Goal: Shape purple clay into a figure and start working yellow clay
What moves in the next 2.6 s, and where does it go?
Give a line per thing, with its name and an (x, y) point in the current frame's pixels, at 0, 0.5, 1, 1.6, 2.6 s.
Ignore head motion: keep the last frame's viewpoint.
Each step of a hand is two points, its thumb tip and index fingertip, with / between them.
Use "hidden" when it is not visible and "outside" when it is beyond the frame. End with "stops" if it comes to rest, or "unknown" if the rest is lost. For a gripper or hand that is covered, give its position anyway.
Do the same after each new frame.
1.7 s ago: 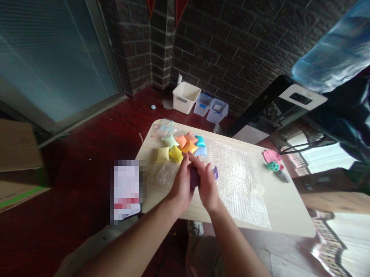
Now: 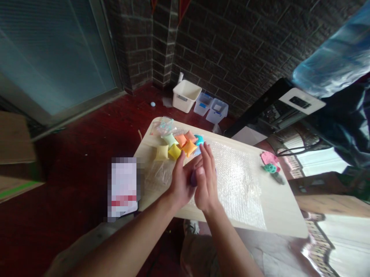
purple clay lump: (194, 178) (193, 175) (192, 173) (199, 164) (205, 172)
left hand: (185, 150)/(205, 152) (184, 151)/(205, 151) (172, 142)/(196, 147) (194, 151)/(201, 155) (208, 167)/(208, 167)
right hand: (199, 169)/(199, 146) (192, 170)/(184, 152) (188, 173)/(189, 166) (200, 166)/(200, 162) (206, 169)/(203, 165)

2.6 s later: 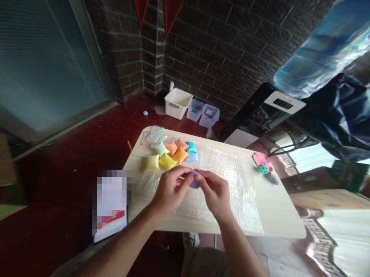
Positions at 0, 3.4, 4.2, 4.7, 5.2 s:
purple clay lump: (194, 180) (181, 198) (200, 177) stops
left hand: (197, 175)/(198, 174) (176, 166)/(201, 172) (205, 181)/(202, 175) (201, 180)/(200, 179) (202, 180)/(199, 175)
right hand: (196, 177)/(193, 173) (193, 187)/(188, 159) (204, 175)/(201, 173) (198, 178)/(198, 178) (201, 175)/(198, 176)

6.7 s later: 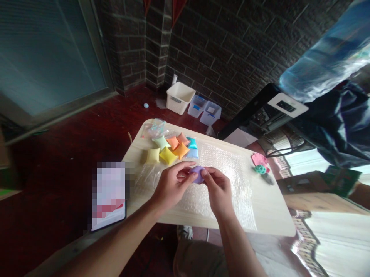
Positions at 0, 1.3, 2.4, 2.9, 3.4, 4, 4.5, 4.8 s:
left hand: (198, 173)/(199, 166) (197, 173)/(197, 168) (198, 172)/(197, 163) (201, 174)/(198, 168) (200, 174)/(200, 172) (199, 172)/(198, 166) (197, 169)/(190, 160) (198, 170)/(191, 159)
right hand: (203, 171)/(200, 172) (198, 178)/(198, 170) (201, 176)/(200, 168) (201, 172)/(200, 167) (200, 172)/(197, 170) (199, 175)/(196, 167) stops

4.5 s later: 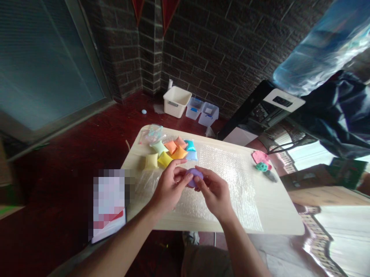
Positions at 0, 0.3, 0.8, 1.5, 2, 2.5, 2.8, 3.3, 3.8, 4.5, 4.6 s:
left hand: (194, 173)/(188, 163) (195, 174)/(189, 162) (197, 175)/(190, 162) (196, 172)/(194, 168) (196, 172)/(195, 168) (195, 172)/(195, 166) (195, 172)/(193, 168) (195, 173)/(196, 167) (197, 175)/(195, 167) (195, 172)/(194, 165) (195, 171)/(192, 166)

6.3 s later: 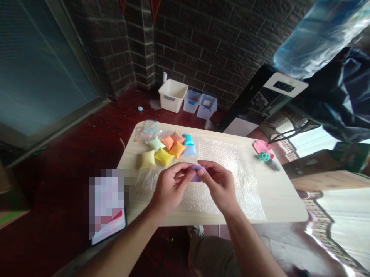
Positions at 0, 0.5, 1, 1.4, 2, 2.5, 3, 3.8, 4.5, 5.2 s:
right hand: (198, 171)/(196, 167) (197, 171)/(195, 168) (197, 170)/(195, 169) (199, 168)/(197, 166) (198, 168)/(196, 168) (200, 167)/(198, 167) (202, 165)/(200, 161) (198, 167)/(194, 169) (199, 167)/(195, 168) (195, 173)/(194, 174)

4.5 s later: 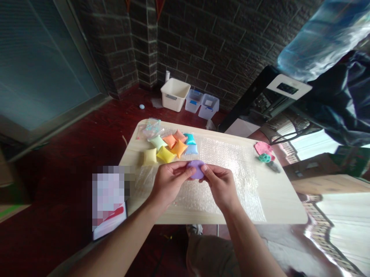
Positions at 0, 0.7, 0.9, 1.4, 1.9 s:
right hand: (201, 166)/(197, 167) (197, 172)/(196, 173) (196, 173)/(196, 173) (199, 167)/(194, 170) (196, 174)/(195, 173)

